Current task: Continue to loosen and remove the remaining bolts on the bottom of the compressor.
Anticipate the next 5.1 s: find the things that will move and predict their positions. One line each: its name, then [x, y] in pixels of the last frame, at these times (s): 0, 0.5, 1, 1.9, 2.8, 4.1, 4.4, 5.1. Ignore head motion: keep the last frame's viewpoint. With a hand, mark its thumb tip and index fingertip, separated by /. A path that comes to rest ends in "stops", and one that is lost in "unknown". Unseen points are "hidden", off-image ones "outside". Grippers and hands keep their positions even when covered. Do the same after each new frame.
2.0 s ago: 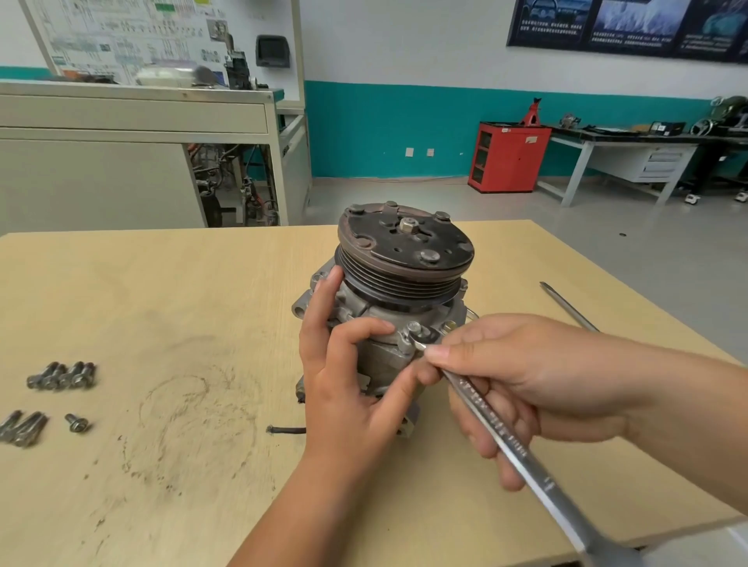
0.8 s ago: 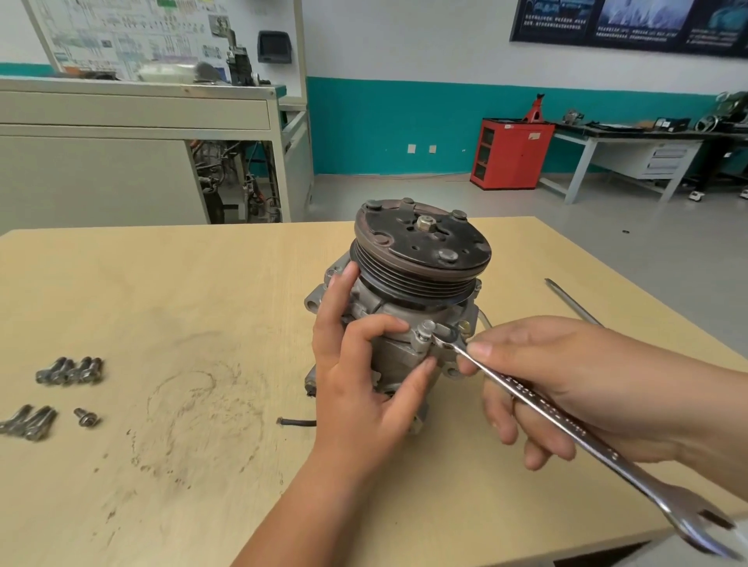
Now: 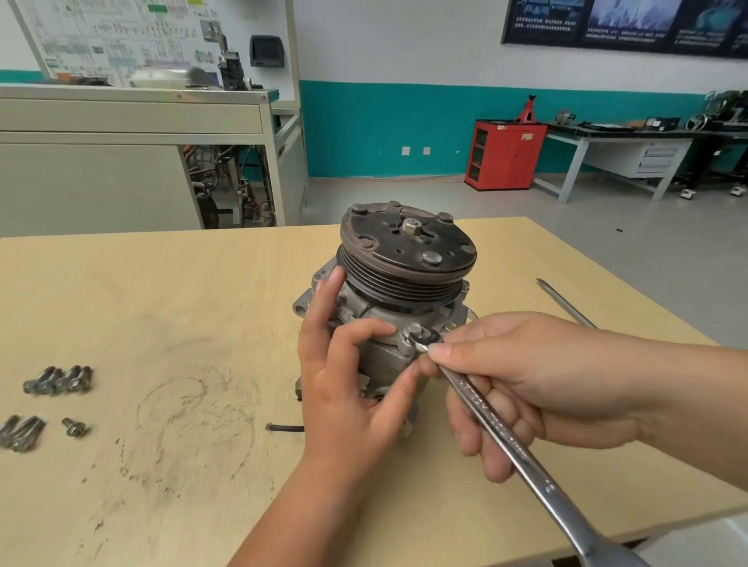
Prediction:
grey compressor with black pulley: [392, 307] [380, 315] [378, 322] [378, 315] [390, 311] [372, 323] stops
open-end wrench: [510, 444] [576, 360] [541, 321] stops
offset ring wrench: [472, 314] [472, 314] [472, 314] [613, 421] [482, 406] hidden hidden hidden
left hand: [428, 345]/[389, 321] [382, 359]/[365, 323] [361, 347]/[353, 314] [331, 326]/[342, 315] [400, 357]/[387, 314] unknown
right hand: [418, 344]/[426, 391] [533, 339]/[516, 354] [530, 307]/[520, 305] [552, 355]/[518, 344] [565, 462]/[501, 395] unknown

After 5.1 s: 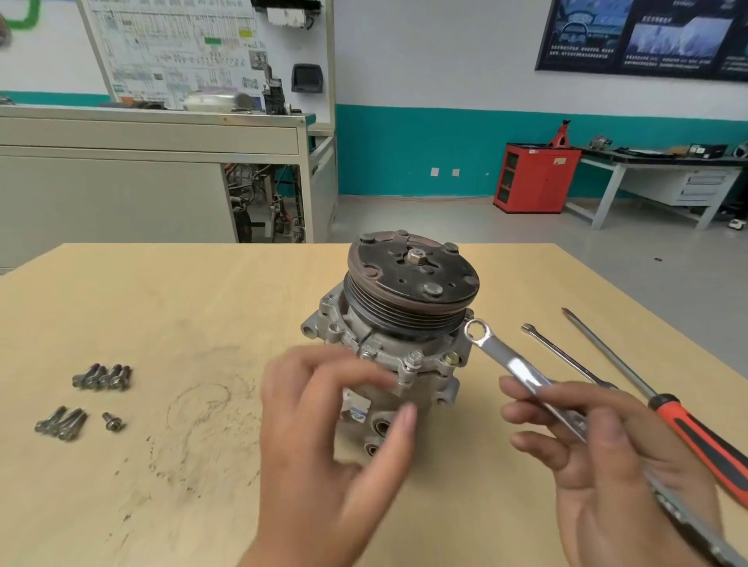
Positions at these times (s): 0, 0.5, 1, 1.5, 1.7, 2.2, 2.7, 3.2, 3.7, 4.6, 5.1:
offset ring wrench: hidden [572, 396] [572, 369] [572, 352] [499, 323] [541, 453] [557, 345] [611, 434] [518, 320] [551, 421] [544, 370]
silver flange bolt: [413, 361] [414, 357] [413, 359] [415, 358] [416, 356] [413, 358] [415, 358] [414, 363] [413, 360] [342, 353] [342, 352]
brass-coloured bolt: [451, 359] [451, 359] [451, 359] [451, 359] [451, 359] [451, 359] [451, 359] [451, 359] [451, 359] [386, 366] [385, 369]

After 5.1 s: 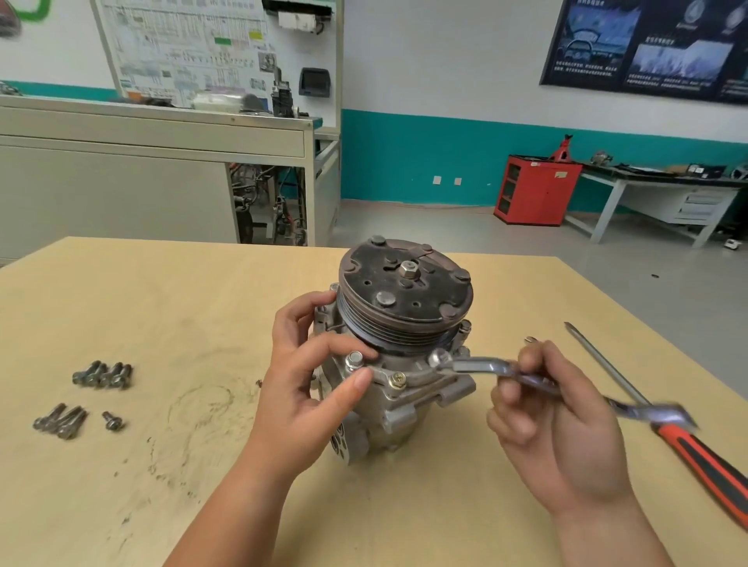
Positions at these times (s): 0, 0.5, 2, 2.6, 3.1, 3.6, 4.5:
offset ring wrench: [561, 388] [563, 402] [586, 409] [568, 426] [528, 354] [563, 475] [559, 383]
left hand: [367, 363]/[375, 353] [380, 361]/[361, 342] [371, 354]/[361, 357] [358, 353]/[366, 349] [371, 352]/[353, 354] [356, 361]/[368, 343] [354, 367]/[358, 338]
right hand: [566, 347]/[526, 370] [481, 354]/[461, 388] [582, 364]/[529, 383] [529, 357]/[448, 373] [486, 327]/[460, 357] [556, 423]/[472, 401] [508, 346]/[464, 365]

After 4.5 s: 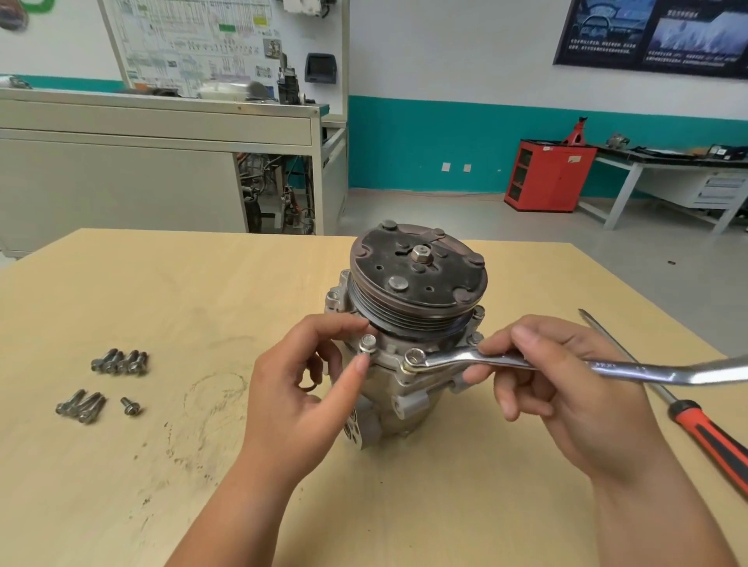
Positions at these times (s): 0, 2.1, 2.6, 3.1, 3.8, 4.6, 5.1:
offset ring wrench: [579, 367] [549, 461] [552, 335] [510, 466] [549, 344] [562, 449] [557, 475]
silver flange bolt: [367, 344] [27, 448] stops
brass-coloured bolt: [411, 364] [411, 361] [408, 362] [409, 367] [411, 363] [428, 367] [473, 355]
left hand: [367, 352]/[370, 323] [223, 380]/[211, 349] [420, 372]/[423, 343] [419, 377]/[401, 334] [424, 379]/[420, 365] [426, 379]/[395, 358] [466, 369]/[450, 344]
right hand: [525, 330]/[479, 350] [507, 409]/[460, 402] [515, 303]/[502, 341] [481, 502]/[449, 393] [502, 331]/[474, 319] [534, 449]/[504, 392] [520, 513]/[486, 452]

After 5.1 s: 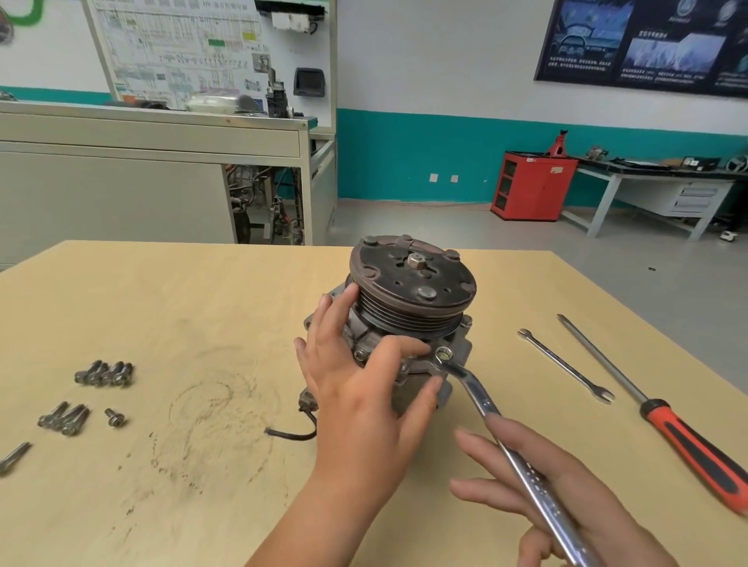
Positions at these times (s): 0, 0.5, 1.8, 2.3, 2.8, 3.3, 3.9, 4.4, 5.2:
offset ring wrench: [520, 465] [599, 405] [584, 459] [524, 305] [565, 442] [601, 456] [579, 442] [520, 306] [593, 368]
left hand: [442, 371]/[426, 347] [436, 374]/[451, 343] [446, 387]/[444, 341] [435, 386]/[438, 346] [442, 380]/[434, 346] [446, 396]/[446, 340] [439, 388]/[446, 348] [440, 397]/[448, 348] [440, 389]/[444, 349]
right hand: [486, 501]/[457, 447] [643, 368]/[569, 353] [623, 464]/[510, 397] [537, 274]/[518, 283] [539, 437]/[536, 409] [539, 433]/[526, 394] [558, 412]/[527, 400] [522, 283]/[508, 284] [574, 330]/[537, 346]

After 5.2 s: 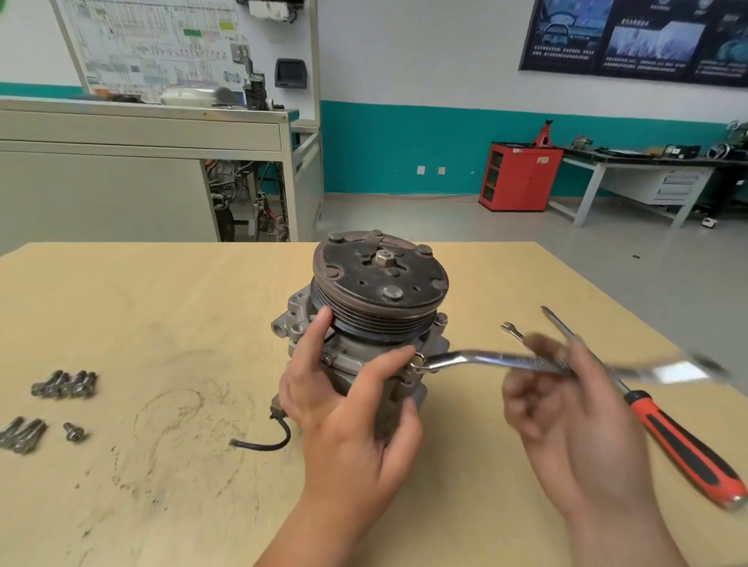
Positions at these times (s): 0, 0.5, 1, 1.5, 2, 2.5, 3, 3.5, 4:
grey compressor with black pulley: [366, 339] [366, 339] [365, 338] [366, 339] [368, 342] [368, 342] [364, 349] stops
offset ring wrench: [567, 368] [586, 412] [570, 463] [556, 322] [559, 403] [509, 365] [469, 410] [549, 466] [539, 530]
brass-coloured bolt: [417, 362] [415, 364] [415, 365] [415, 363] [384, 370] outside outside stops
left hand: [412, 393]/[415, 351] [408, 403]/[404, 345] [411, 401]/[413, 347] [425, 378]/[412, 347] [397, 370]/[389, 360] outside [229, 480]/[203, 383] [392, 401]/[303, 309] [401, 392]/[420, 367]
right hand: [547, 328]/[510, 346] [604, 378]/[566, 388] [519, 406]/[521, 418] [576, 291]/[557, 298] [547, 378]/[517, 372] [496, 342]/[487, 354] [426, 387]/[448, 391] [497, 441]/[525, 505] [565, 542]/[472, 468]

